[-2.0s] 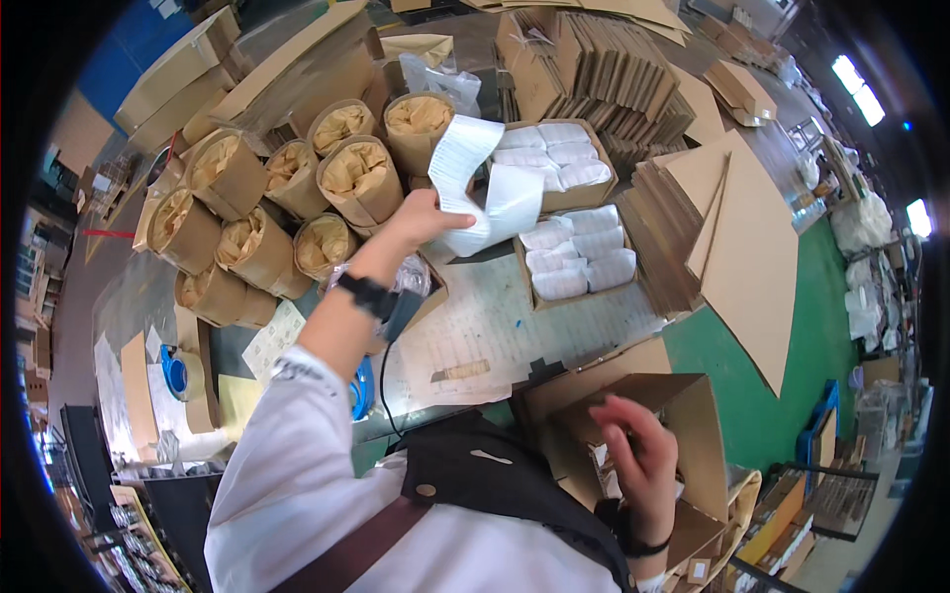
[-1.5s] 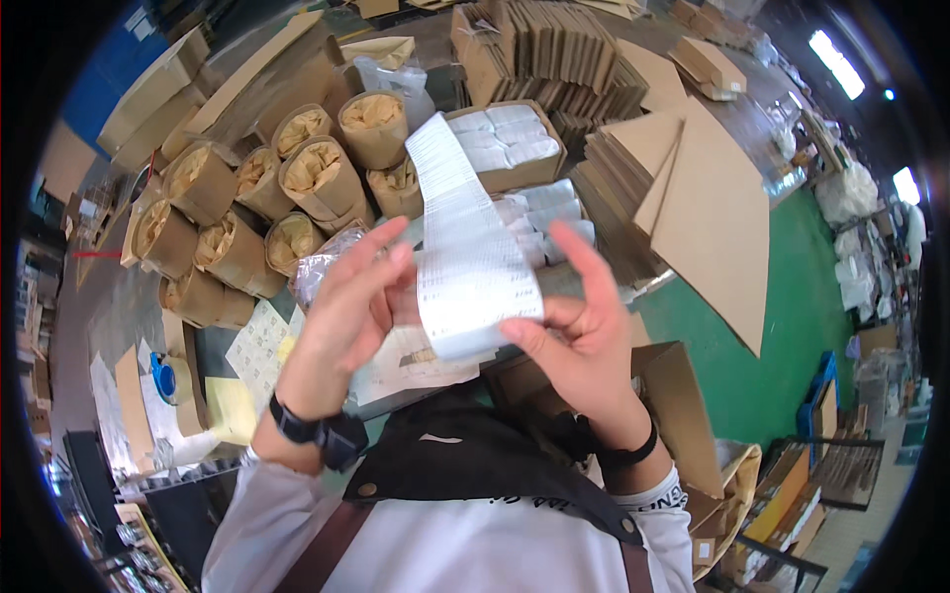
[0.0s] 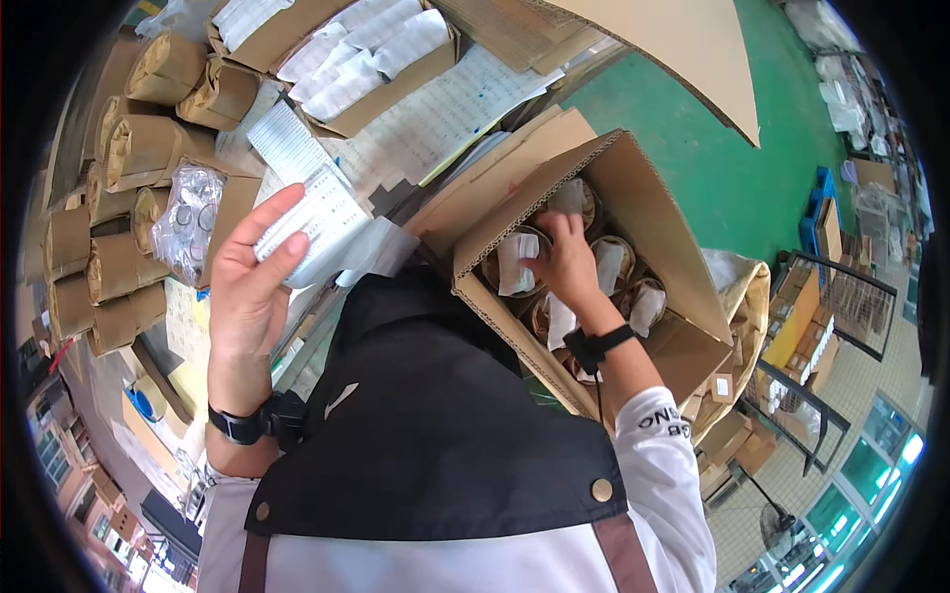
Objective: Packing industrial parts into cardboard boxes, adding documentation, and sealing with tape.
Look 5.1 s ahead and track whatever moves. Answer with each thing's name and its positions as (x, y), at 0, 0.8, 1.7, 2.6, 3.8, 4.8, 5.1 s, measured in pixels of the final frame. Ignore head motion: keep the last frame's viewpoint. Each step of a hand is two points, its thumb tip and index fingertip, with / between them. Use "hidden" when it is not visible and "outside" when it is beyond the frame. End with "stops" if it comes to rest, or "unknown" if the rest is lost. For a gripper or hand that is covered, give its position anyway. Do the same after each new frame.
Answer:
long white label strip: (312, 215) (420, 253) (438, 258) (417, 247) (447, 287) (471, 285) (474, 280)
small white label: hidden hidden hidden hidden hidden (622, 327) (643, 307)
left hand: (297, 235)/(299, 190) (362, 237)/(445, 254) (459, 325)/(454, 265) (383, 260)/(406, 230) (405, 291)/(434, 273) (423, 270)/(466, 263) (428, 265)/(462, 252)
right hand: (526, 266)/(533, 229) (501, 315)/(491, 300) (510, 317)/(505, 251) (567, 329)/(575, 300) (606, 266)/(614, 250) (640, 310)/(640, 307) (646, 309)/(657, 296)

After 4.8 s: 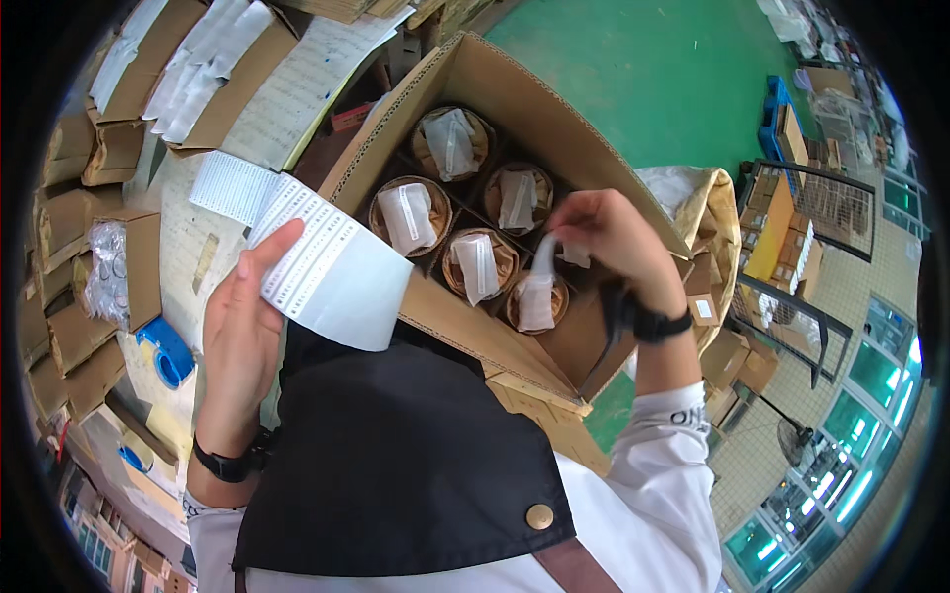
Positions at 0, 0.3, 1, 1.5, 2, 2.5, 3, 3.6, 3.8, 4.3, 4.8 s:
long white label strip: (312, 252) (314, 246) (349, 235) (372, 247) (318, 240) (185, 244) hidden (148, 141) stops
small white label: (543, 259) (581, 235) hidden hidden hidden hidden hidden hidden hidden hidden hidden
small white label: hidden hidden hidden hidden (500, 301) (539, 298) hidden hidden hidden hidden hidden
left hand: (244, 251)/(303, 231) (248, 245)/(295, 220) (342, 297)/(375, 269) (320, 255)/(392, 256) (203, 239)/(282, 198) (72, 294)/(113, 223) unknown
right hand: (561, 235)/(560, 232) (586, 236)/(595, 220) (440, 309)/(420, 286) (462, 291)/(453, 268) (535, 286)/(530, 277) (549, 308)/(551, 290) (622, 251)/(626, 248) (419, 327)/(416, 292) (345, 307)/(336, 280) (256, 282)/(260, 260) (225, 273)/(230, 250)

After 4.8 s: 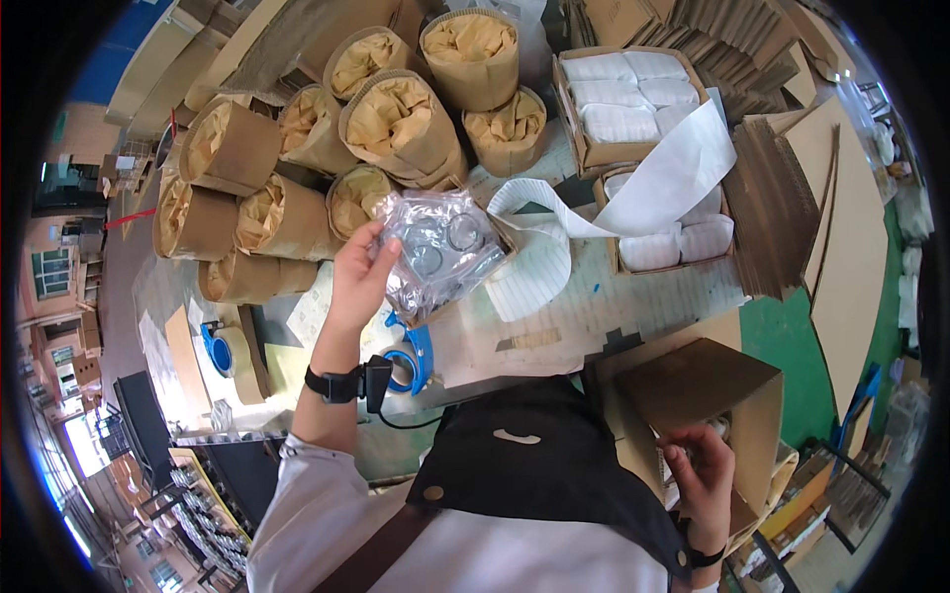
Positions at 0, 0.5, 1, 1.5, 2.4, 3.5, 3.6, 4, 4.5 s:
bunch of bagged metal rings: (435, 245) (441, 232) (456, 350) (366, 272) (696, 456) (707, 471) (705, 471) (709, 459) (704, 456)
left hand: (386, 240)/(385, 222) (402, 214)/(414, 187) (468, 342)/(476, 319) (381, 280)/(361, 271) (703, 429)/(703, 419) (712, 471)/(718, 450) (710, 472)/(716, 451) (708, 465)/(710, 449) (705, 455)/(702, 434)
right hand: (665, 451)/(672, 439) (648, 372)/(655, 323) (460, 358)/(461, 330) (473, 325)/(467, 298) (715, 409)/(712, 410) (716, 474)/(711, 470) (712, 473)/(709, 473) (720, 484)/(722, 487) (720, 475)/(724, 475)

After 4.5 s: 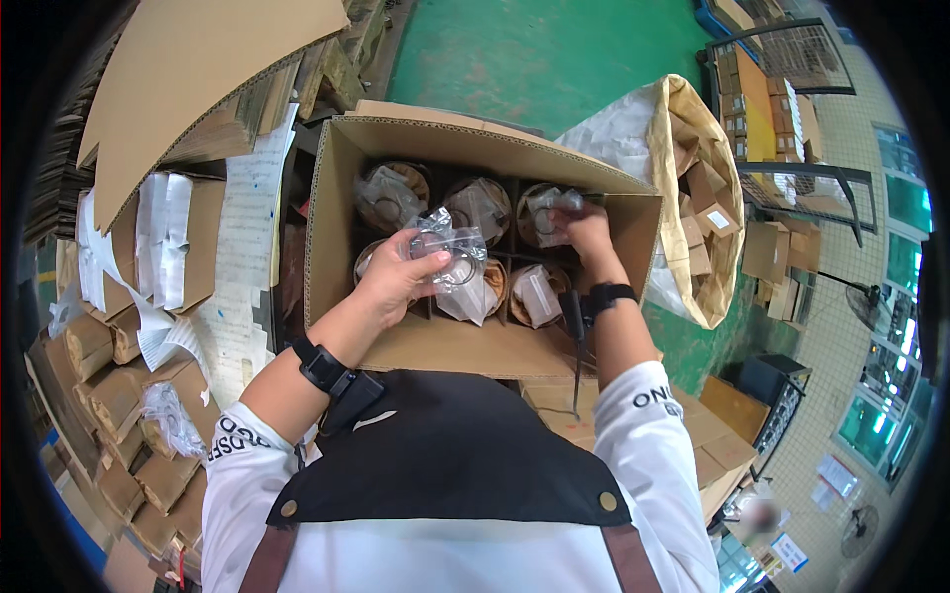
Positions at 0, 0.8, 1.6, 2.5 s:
bunch of bagged metal rings: (448, 255) (446, 288) hidden hidden
clear bag with metal ring: hidden hidden (380, 277) (366, 315)
left hand: (446, 255)/(434, 235) (432, 274)/(442, 267) (182, 222)/(124, 174) (131, 130)/(111, 102)
right hand: (555, 211)/(563, 202) (467, 288)/(469, 270) (404, 257)/(413, 235) (478, 260)/(477, 233)

